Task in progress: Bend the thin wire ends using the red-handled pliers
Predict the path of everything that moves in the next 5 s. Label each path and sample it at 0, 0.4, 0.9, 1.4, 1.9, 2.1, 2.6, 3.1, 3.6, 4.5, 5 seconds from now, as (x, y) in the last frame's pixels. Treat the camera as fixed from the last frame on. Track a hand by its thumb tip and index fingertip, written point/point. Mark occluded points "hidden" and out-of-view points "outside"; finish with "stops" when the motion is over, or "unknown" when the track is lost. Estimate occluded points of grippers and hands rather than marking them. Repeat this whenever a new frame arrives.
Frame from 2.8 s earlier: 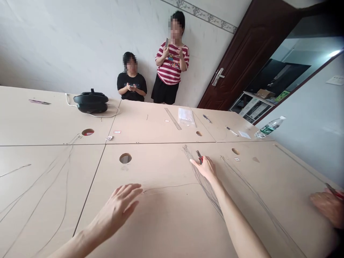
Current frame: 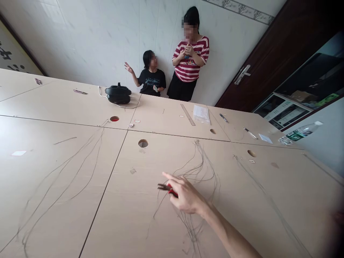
red-handled pliers: (169, 189) (192, 230) (232, 235) (188, 147) (167, 146) (168, 146) (168, 143) (167, 142) stops
single thin wire: (159, 206) hidden hidden hidden (152, 174) (152, 172) (155, 169) (157, 165) stops
bundle of thin wires: (199, 188) (197, 188) (211, 194) (211, 176) stops
right hand: (173, 195)/(168, 194) (202, 240)/(189, 236) (236, 240)/(221, 221) (182, 153)/(180, 151) (163, 141)/(161, 144) (162, 141)/(161, 145) (163, 139)/(164, 143) (162, 141)/(163, 144) (164, 138)/(166, 142) stops

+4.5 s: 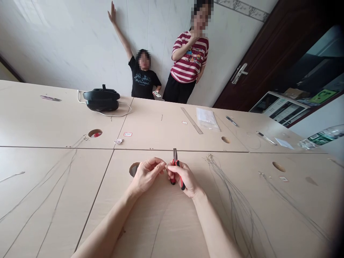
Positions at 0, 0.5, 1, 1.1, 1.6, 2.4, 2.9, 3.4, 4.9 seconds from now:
red-handled pliers: (176, 168) (177, 167) (176, 166) (176, 166) (176, 167) (184, 164) (185, 164) (181, 166) (178, 157)
single thin wire: (161, 216) (162, 215) (162, 215) (162, 215) (161, 216) (163, 221) (167, 236) (163, 213) (126, 253)
left hand: (165, 163)/(165, 168) (165, 165)/(165, 171) (168, 168)/(164, 170) (170, 170)/(165, 170) (166, 168)/(167, 171) (160, 164)/(160, 167) (173, 176)/(171, 178) (170, 160)/(168, 165) (157, 164)/(154, 179)
right hand: (169, 166)/(171, 169) (168, 166)/(170, 169) (168, 165)/(170, 168) (168, 166)/(170, 168) (167, 166)/(169, 169) (182, 160)/(181, 160) (183, 159)/(182, 160) (178, 164)/(174, 165) (159, 164)/(164, 170)

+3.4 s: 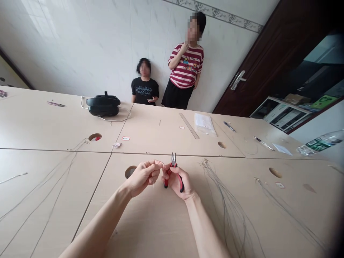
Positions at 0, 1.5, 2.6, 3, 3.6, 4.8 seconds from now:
red-handled pliers: (174, 169) (164, 160) (166, 166) (166, 168) (170, 165) (165, 174)
single thin wire: (154, 215) (111, 244) (98, 242) (96, 243) (93, 244) (97, 246)
left hand: (163, 164)/(161, 168) (145, 166)/(143, 180) (142, 165)/(140, 180) (142, 165)/(141, 180) (141, 164)/(139, 176) (147, 169)/(141, 182)
right hand: (171, 168)/(167, 168) (146, 166)/(151, 172) (150, 169)/(152, 178) (151, 170)/(154, 180) (153, 167)/(154, 175) (149, 174)/(156, 188)

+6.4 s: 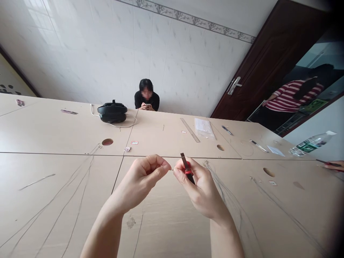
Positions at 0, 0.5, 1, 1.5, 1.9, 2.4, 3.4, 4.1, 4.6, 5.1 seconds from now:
left hand: (171, 164)/(168, 175) (170, 166)/(169, 176) (167, 169)/(172, 169) (170, 167)/(171, 174) (171, 167)/(172, 175) (171, 165)/(172, 174) (169, 164)/(171, 173) (171, 167)/(170, 166) (167, 163)/(167, 171) (169, 163)/(170, 173)

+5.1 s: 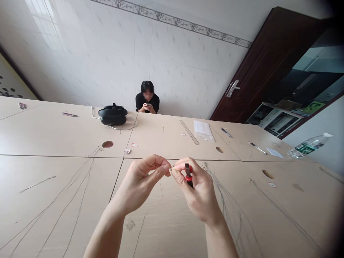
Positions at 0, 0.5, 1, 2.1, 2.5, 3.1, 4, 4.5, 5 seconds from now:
red-handled pliers: (189, 176) (191, 175) (193, 171) (192, 169) (191, 169) (189, 172) (188, 175) stops
left hand: (169, 165)/(169, 174) (170, 168)/(169, 176) (169, 170)/(171, 165) (168, 170)/(170, 176) (169, 170)/(172, 177) (168, 171)/(169, 178) (168, 173)/(171, 170) (166, 172)/(167, 180) (167, 171)/(169, 173)

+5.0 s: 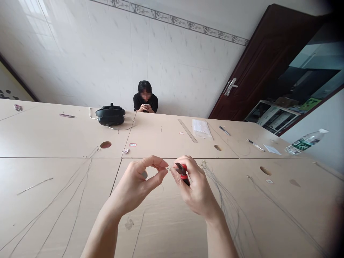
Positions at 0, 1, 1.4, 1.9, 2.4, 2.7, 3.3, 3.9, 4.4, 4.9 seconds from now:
left hand: (163, 169)/(165, 171) (163, 170)/(165, 169) (162, 172)/(165, 175) (164, 169)/(166, 174) (163, 169)/(163, 176) stops

